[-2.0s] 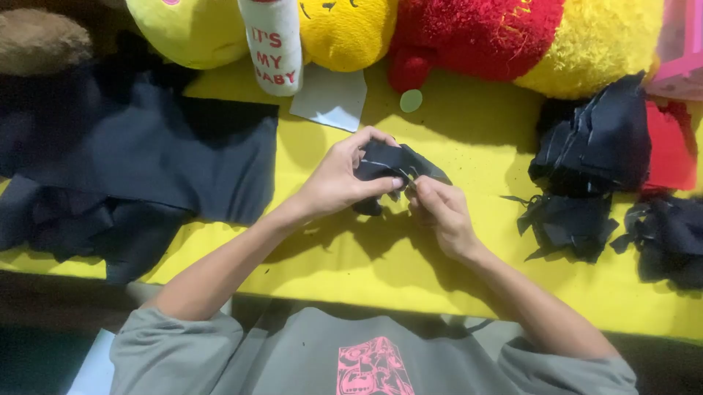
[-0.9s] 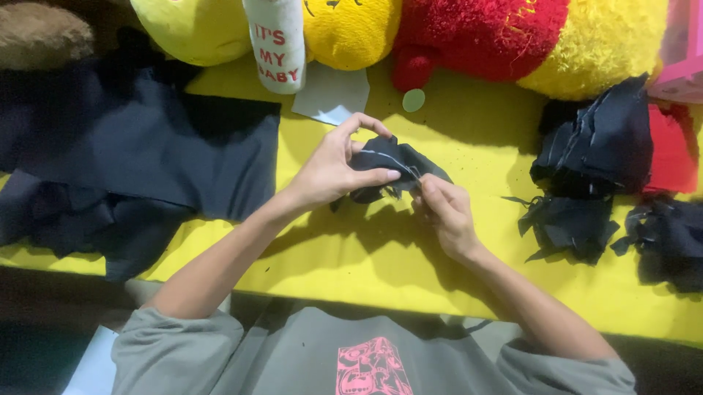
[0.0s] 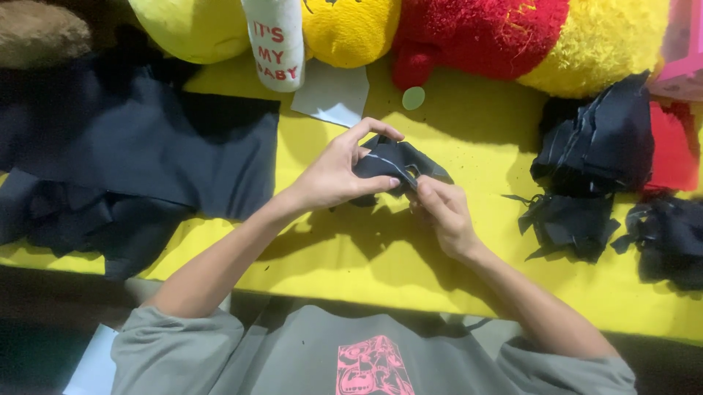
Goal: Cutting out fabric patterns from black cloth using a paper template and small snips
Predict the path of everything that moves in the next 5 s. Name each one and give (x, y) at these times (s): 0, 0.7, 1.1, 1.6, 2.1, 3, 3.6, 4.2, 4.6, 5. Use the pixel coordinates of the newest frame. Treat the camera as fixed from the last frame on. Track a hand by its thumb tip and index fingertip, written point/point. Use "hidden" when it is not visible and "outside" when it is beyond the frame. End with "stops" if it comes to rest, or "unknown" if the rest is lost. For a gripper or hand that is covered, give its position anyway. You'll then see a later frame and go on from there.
black fabric piece with white chalk lines: (381, 170) (380, 173) (381, 174) (382, 171) (383, 176) (383, 178) (386, 157) (386, 195) (382, 166) (386, 159)
small metal thread snips: (413, 181) (413, 188) (412, 188) (416, 183) (416, 183) (416, 180) (413, 172) (432, 184) (440, 179) (450, 170)
left hand: (392, 188)/(399, 137) (398, 193)/(402, 134) (401, 195)/(404, 134) (395, 189)/(402, 128) (400, 192)/(406, 132) (402, 194)/(398, 169) (391, 165)/(397, 139) (393, 216)/(388, 189) (390, 176)/(378, 170) (397, 176)/(378, 144)
right hand: (425, 183)/(417, 212) (422, 185)/(418, 213) (424, 185)/(413, 213) (426, 183)/(421, 215) (425, 186)/(419, 214) (430, 184)/(420, 214) (430, 178)/(417, 205) (411, 192)/(410, 185) (414, 183)/(412, 180) (455, 177)/(430, 172)

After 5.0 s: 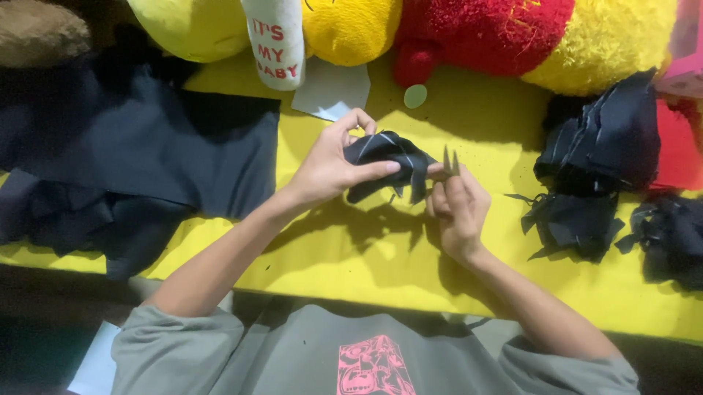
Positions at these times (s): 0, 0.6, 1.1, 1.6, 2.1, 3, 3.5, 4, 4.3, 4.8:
black fabric piece with white chalk lines: (387, 158) (380, 146) (387, 159) (386, 169) (384, 170) (383, 175) (382, 177) (383, 182) (383, 184) (385, 191)
small metal thread snips: (451, 169) (414, 179) (421, 178) stops
left hand: (398, 175)/(378, 143) (391, 160)/(371, 136) (400, 178)/(386, 141) (399, 185)/(389, 150) (400, 179)/(389, 148) (403, 179)/(403, 169) (405, 181)/(406, 171) (404, 188)/(407, 179) (403, 190)/(406, 180) (404, 182)/(408, 171)
right hand: (457, 176)/(432, 171) (428, 184)/(399, 206) (436, 179)/(406, 202) (431, 181)/(411, 205) (430, 184)/(413, 208) (428, 184)/(416, 214) (428, 185)/(415, 214) (430, 186)/(412, 215) (429, 188)/(411, 217) (433, 188)/(418, 215)

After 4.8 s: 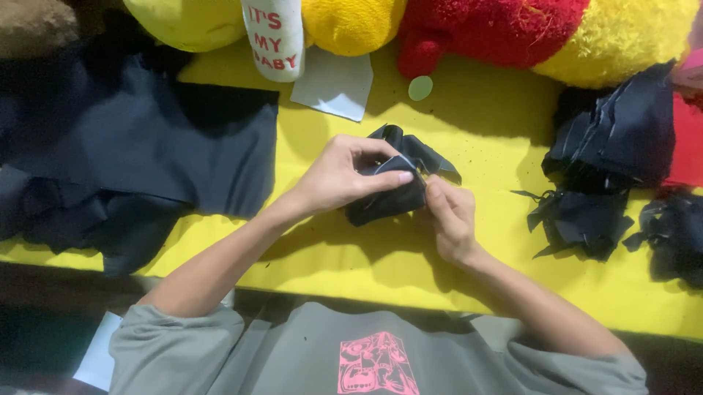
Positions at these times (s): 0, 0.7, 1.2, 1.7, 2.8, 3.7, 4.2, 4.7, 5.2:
black fabric piece with white chalk lines: (389, 189) (389, 190) (389, 182) (392, 185) (395, 191) (398, 154) (377, 141) (382, 149) (381, 153)
small metal thread snips: (426, 180) (424, 180) (424, 177) (424, 177) (433, 172) (461, 175) (426, 176) (421, 187) (417, 186)
left hand: (409, 180)/(412, 168) (406, 181)/(410, 170) (403, 168)/(405, 154) (406, 172)/(407, 160) (406, 195)/(411, 146) (405, 158)/(412, 138) (395, 149)/(394, 131) (399, 167)/(397, 139) (399, 175)/(396, 140)
right hand: (438, 185)/(422, 213) (438, 187)/(421, 210) (440, 184)/(419, 212) (435, 183)/(419, 210) (430, 180)/(417, 185) (441, 174)/(435, 176) (447, 178)/(412, 192) (428, 180)/(406, 203) (428, 182)/(412, 207)

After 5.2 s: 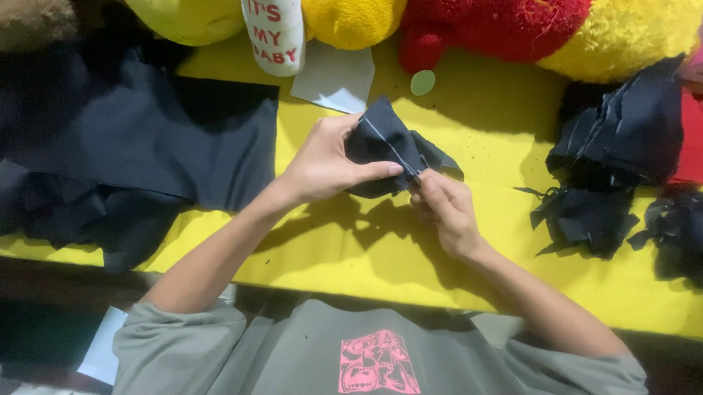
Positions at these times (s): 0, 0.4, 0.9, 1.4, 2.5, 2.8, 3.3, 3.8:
black fabric piece with white chalk lines: (382, 148) (382, 148) (383, 148) (384, 150) (387, 156) (391, 162) (389, 168) (393, 172)
left hand: (400, 171)/(398, 136) (400, 171)/(396, 136) (399, 173)/(395, 133) (402, 177)/(399, 139) (407, 185)/(406, 142) (412, 193)/(413, 151) (402, 174)/(405, 154) (410, 177)/(414, 160)

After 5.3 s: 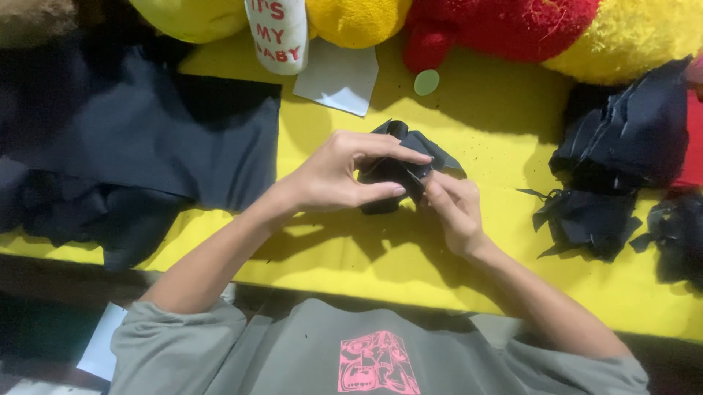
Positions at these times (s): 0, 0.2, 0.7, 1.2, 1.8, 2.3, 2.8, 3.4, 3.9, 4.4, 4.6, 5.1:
black fabric piece with white chalk lines: (395, 178) (397, 179) (397, 183) (396, 187) (399, 197) (394, 195) (391, 199) (400, 197) (412, 179) (394, 190) (390, 191) (382, 172)
small metal thread snips: (422, 182) (423, 182) (421, 184) (420, 186) (420, 189) (431, 186) (425, 192) (463, 191) (470, 184) (455, 187) (445, 180) (434, 173)
left hand: (401, 190)/(426, 161) (405, 194)/(429, 162) (409, 201)/(432, 163) (414, 207)/(438, 168) (415, 213)/(441, 172) (412, 213)/(438, 163) (412, 221)/(449, 144) (408, 226)/(407, 90) (414, 195)/(406, 181) (411, 181)/(425, 172) (400, 179)/(423, 184) (399, 180)/(416, 152)
right hand: (431, 184)/(418, 207) (432, 183)/(422, 209) (431, 186)/(424, 209) (430, 187)/(426, 210) (429, 188)/(426, 214) (416, 195)/(416, 189) (394, 193)/(397, 174) (444, 190)/(444, 191) (450, 183)/(448, 178) (438, 183)/(435, 181) (432, 185)/(427, 181) (451, 175)/(422, 191)

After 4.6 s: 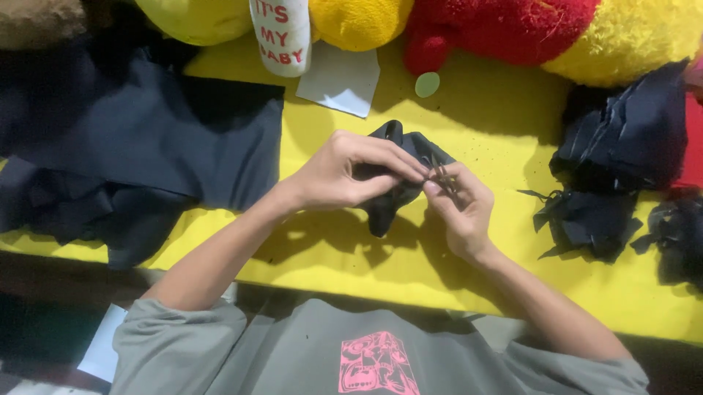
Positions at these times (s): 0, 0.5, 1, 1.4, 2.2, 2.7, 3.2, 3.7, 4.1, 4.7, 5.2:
black fabric piece with white chalk lines: (391, 190) (383, 171) (384, 173) (384, 176) (382, 177) (383, 176) (384, 178) (385, 180) (386, 182) (387, 186) (387, 188)
small metal thread snips: (445, 180) (434, 172) (427, 179) (425, 181) (422, 181) (422, 182) (421, 182) (422, 182) (421, 183) stops
left hand: (400, 178)/(423, 182) (400, 178)/(416, 151) (403, 188)/(420, 159) (401, 192)/(420, 164) (399, 190)/(415, 123) (398, 182)/(412, 123) (401, 182)/(414, 119) (400, 184)/(414, 120) (406, 188)/(421, 121) (409, 194)/(424, 124) (409, 195)/(427, 124)
right hand: (433, 184)/(428, 180) (451, 175)/(423, 191) (440, 180)/(422, 202) (437, 180)/(424, 206) (434, 178)/(423, 208) (431, 179)/(421, 210) (431, 180)/(422, 210) (431, 181)/(423, 211) (427, 181)/(418, 208) stops

